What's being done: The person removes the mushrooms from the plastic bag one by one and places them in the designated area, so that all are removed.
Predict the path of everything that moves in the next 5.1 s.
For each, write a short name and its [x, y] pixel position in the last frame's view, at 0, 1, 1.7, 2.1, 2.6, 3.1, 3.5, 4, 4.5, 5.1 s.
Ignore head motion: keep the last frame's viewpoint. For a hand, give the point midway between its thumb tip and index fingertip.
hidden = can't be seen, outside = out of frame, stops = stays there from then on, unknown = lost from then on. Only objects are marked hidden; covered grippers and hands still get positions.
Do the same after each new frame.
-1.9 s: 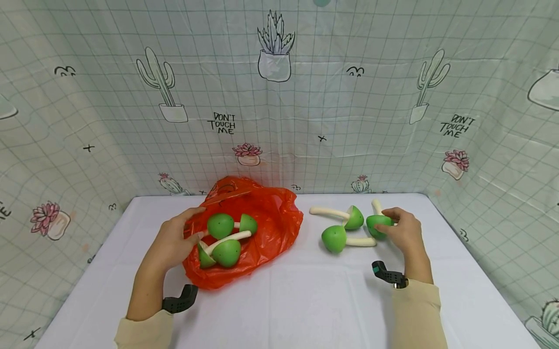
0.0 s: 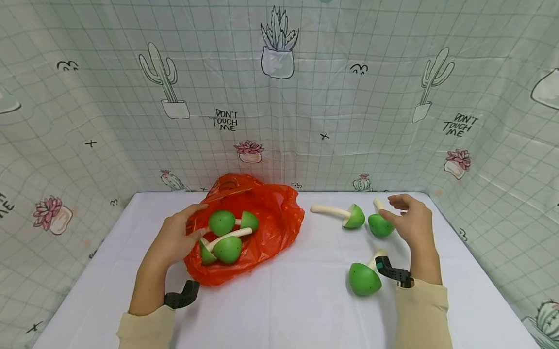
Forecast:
green-capped toy mushroom: [222, 222] [222, 222] [222, 222] [222, 222] [219, 222] [219, 222] [218, 221] [228, 218] [249, 214] [297, 205]
right hand: [385, 204] [316, 203] [256, 236] [235, 221] [222, 219] [220, 220] [220, 219] [232, 216] [254, 213] [302, 204]

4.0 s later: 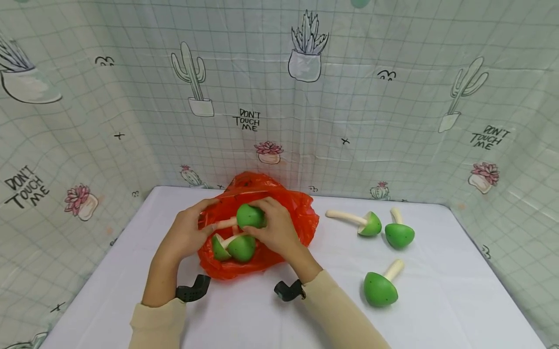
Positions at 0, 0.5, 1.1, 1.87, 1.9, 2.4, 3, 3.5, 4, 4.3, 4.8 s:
green-capped toy mushroom: [245, 217] [268, 214] [318, 209] [366, 220] [367, 220] [376, 230] [367, 251] stops
right hand: [249, 215] [272, 213] [322, 208] [369, 215] [370, 216] [381, 225] [380, 237] [378, 243] [375, 244] [378, 236] [341, 229]

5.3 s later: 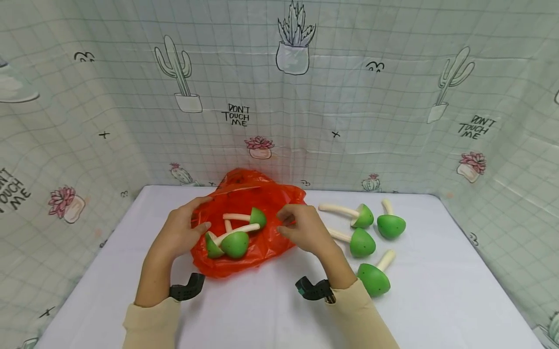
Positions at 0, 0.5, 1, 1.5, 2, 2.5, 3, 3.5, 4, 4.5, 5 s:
green-capped toy mushroom: [255, 218] [255, 218] [255, 217] [255, 217] [255, 217] [260, 214] [261, 209] [258, 211] [257, 211] [275, 207] [309, 206]
right hand: [280, 224] [268, 217] [263, 216] [259, 218] [259, 218] [265, 214] [265, 209] [263, 211] [263, 211] [280, 208] [314, 206]

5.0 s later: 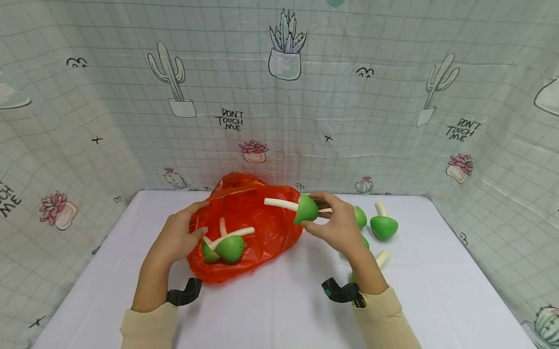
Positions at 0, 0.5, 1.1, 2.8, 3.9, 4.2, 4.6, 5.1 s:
green-capped toy mushroom: [302, 208] [344, 207] [381, 215] [404, 243] [401, 245] [400, 246] [402, 249] [406, 251]
right hand: [307, 209] [348, 209] [381, 214] [404, 243] stops

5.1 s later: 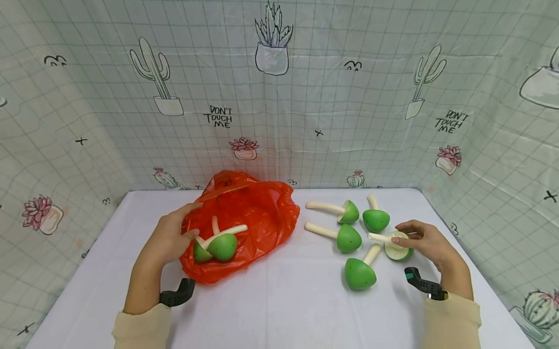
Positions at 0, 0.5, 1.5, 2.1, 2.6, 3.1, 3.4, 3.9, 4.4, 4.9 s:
right hand: [393, 233] [393, 232] [386, 216] [353, 214] [299, 222] [252, 220] [245, 219] [241, 224] [236, 227] [233, 225]

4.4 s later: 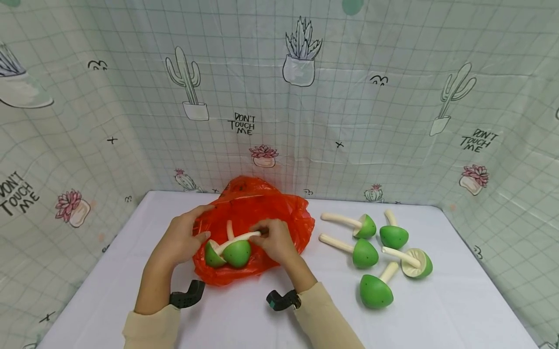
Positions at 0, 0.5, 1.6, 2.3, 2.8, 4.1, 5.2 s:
green-capped toy mushroom: [216, 252] [218, 250] [228, 235] [251, 224] [266, 215] [323, 209] [340, 224]
right hand: [252, 233] [249, 230] [262, 215] [290, 204] [311, 197] [363, 201] [372, 214]

